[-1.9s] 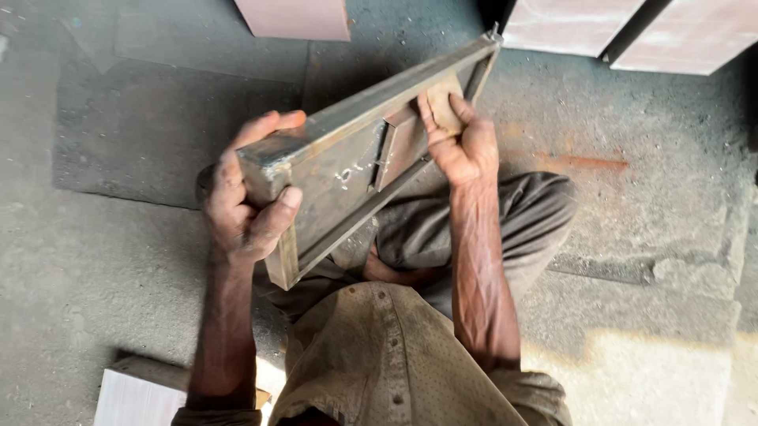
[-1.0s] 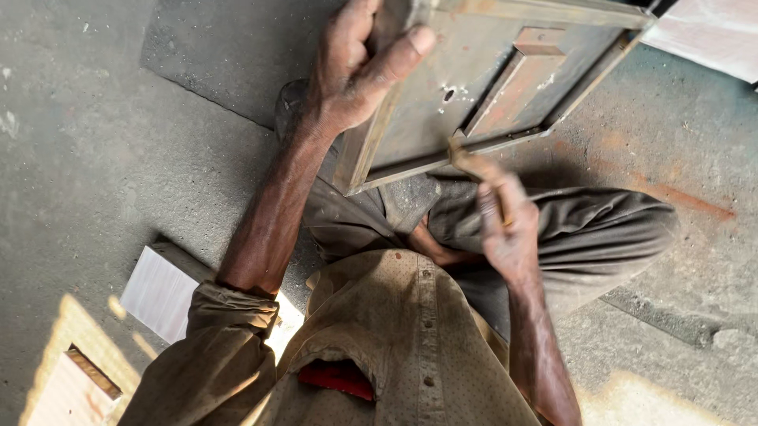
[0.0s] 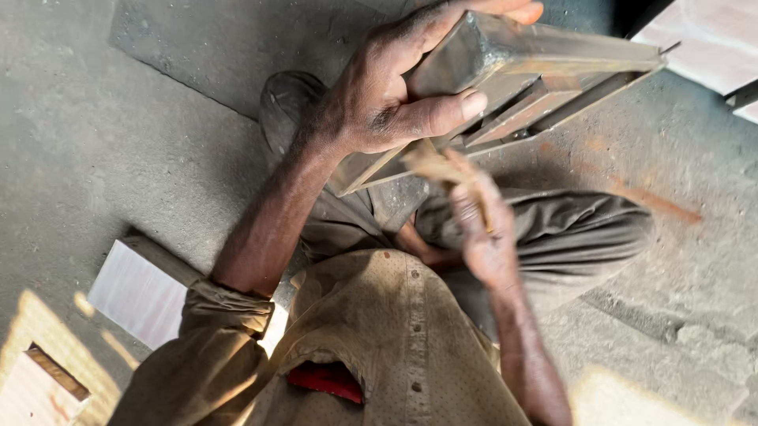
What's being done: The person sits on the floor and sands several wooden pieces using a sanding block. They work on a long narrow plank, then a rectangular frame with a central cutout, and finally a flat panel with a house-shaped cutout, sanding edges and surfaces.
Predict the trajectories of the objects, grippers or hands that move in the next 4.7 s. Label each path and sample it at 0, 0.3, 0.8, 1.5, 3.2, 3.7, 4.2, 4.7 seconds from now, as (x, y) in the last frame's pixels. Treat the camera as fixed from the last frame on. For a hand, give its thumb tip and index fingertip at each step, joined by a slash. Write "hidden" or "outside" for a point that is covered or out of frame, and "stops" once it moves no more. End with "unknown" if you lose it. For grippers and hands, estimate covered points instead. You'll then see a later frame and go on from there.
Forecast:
rectangular metal door panel: (503, 95) (541, 99) (520, 94) (502, 62) (499, 55) (505, 64) (502, 59) (498, 61)
brown piece of sandpaper: (441, 168) (466, 163) (421, 194) (476, 38) (525, 102) (518, 114) (529, 129) (503, 36)
left hand: (483, 112)/(509, 21) (473, 129)/(505, 32) (470, 72)/outside outside outside/(447, 6) (493, 3)/(474, 16) outside/(453, 12) outside
right hand: (447, 190)/(441, 159) (412, 178)/(413, 172) (448, 180)/(444, 157) (431, 51)/outside (520, 125)/(529, 79) (519, 137)/(523, 98) (537, 158)/(541, 125) (480, 60)/(511, 12)

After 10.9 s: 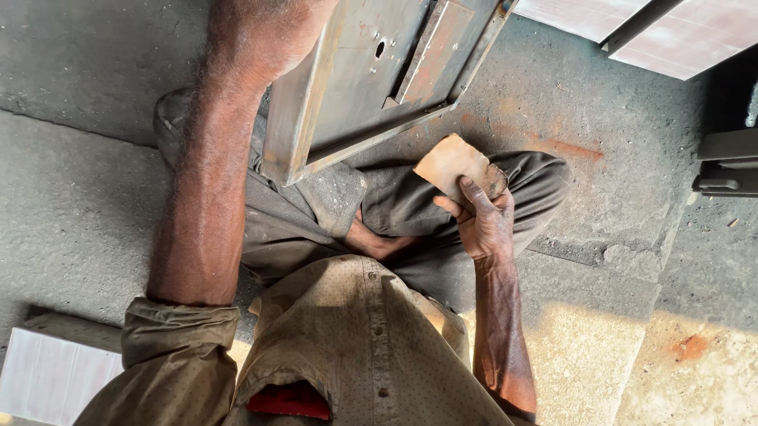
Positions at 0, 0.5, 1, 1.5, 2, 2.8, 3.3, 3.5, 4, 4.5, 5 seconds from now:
brown piece of sandpaper: (457, 169) (475, 183) (507, 185) (511, 200) (424, 114) (372, 51) (382, 32) (369, 62) (383, 86) (409, 136) (402, 101)
left hand: outside/(312, 13) outside/(322, 6) outside unknown
right hand: (467, 180)/(471, 166) (491, 181)/(497, 166) (505, 189)/(520, 185) (518, 220)/(510, 196) (428, 137)/(449, 106) (358, 90)/(384, 46) (364, 89)/(391, 49) (361, 82)/(383, 39) (372, 127)/(387, 92) (404, 158)/(400, 124) (384, 129)/(382, 84)

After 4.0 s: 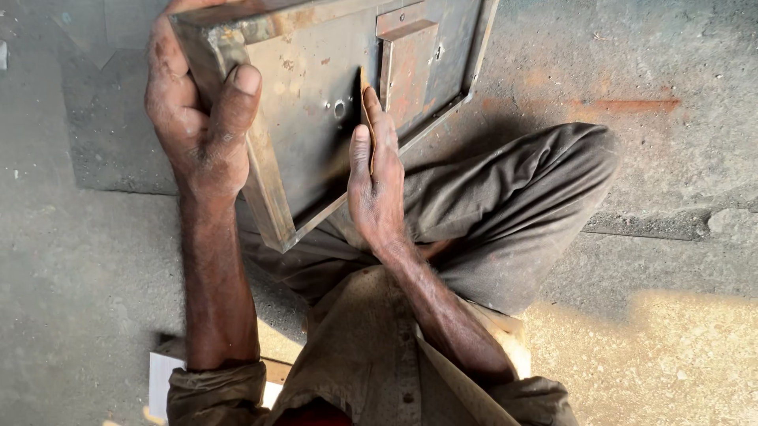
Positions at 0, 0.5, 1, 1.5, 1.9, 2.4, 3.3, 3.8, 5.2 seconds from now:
rectangular metal door panel: (355, 85) (364, 81) (361, 76) (358, 78) (348, 69) (349, 63) (336, 71) (338, 76) (323, 92)
brown piece of sandpaper: (367, 104) (406, 144) (400, 108) (463, 136) (388, 86) (384, 103) (403, 114) (399, 29) (419, 97)
left hand: (254, 76)/(218, 7) (257, 57)/outside (278, 47)/(257, 39) (250, 39)/(239, 82) (229, 40)/(220, 19) (220, 39)/(212, 50) (193, 47)/(176, 10) (193, 43)/(184, 30) (272, 129)/(238, 39)
right hand: (364, 146)/(376, 108) (404, 167)/(396, 133) (393, 139)/(374, 99) (453, 162)/(450, 125) (378, 128)/(390, 76) (373, 130)/(385, 74) (419, 137)/(420, 107) (384, 100)/(398, 50) (436, 104)/(415, 68)

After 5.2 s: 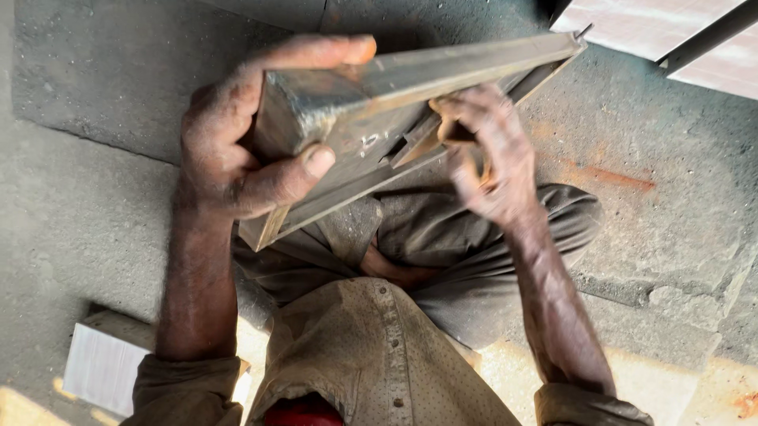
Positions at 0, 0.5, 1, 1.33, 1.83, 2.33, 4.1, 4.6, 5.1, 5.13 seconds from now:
rectangular metal door panel: (403, 124) (389, 130) (395, 118) (397, 111) (391, 110) (393, 115) hidden hidden (409, 115) (410, 115)
brown piece of sandpaper: (456, 128) (518, 105) (443, 70) (464, 70) (484, 51) (479, 109) (413, 141) (404, 148) (415, 161) (406, 163)
left hand: (332, 147)/(328, 44) (302, 115)/(286, 16) (304, 95)/(291, 39) (306, 86)/(281, 68) (299, 78)/(267, 89) (298, 72)/(263, 95) unknown
right hand: (470, 139)/(461, 98) (506, 110)/(498, 82) (473, 92)/(465, 58) (466, 83)/(468, 41) (490, 90)/(488, 65) (482, 128)/(485, 98) (428, 169)/(418, 142) (423, 170)/(409, 146) (429, 188)/(412, 164) (417, 197)/(398, 174)

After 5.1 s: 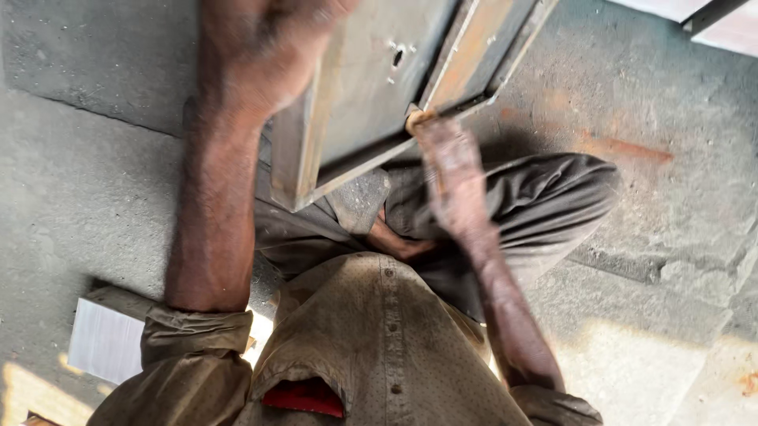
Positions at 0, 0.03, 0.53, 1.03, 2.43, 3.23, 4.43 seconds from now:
rectangular metal door panel: (418, 57) (418, 57) (429, 66) (417, 57) (413, 51) (344, 80) (349, 86)
brown piece of sandpaper: (420, 123) (411, 126) (376, 152) (500, 135) (471, 85) (502, 142) (500, 143)
right hand: (435, 153)/(417, 127) (422, 162)/(403, 137) (401, 177)/(380, 159) (491, 145)/(495, 116) (505, 52)/(492, 38) (518, 141)/(511, 131) (519, 142)/(505, 135)

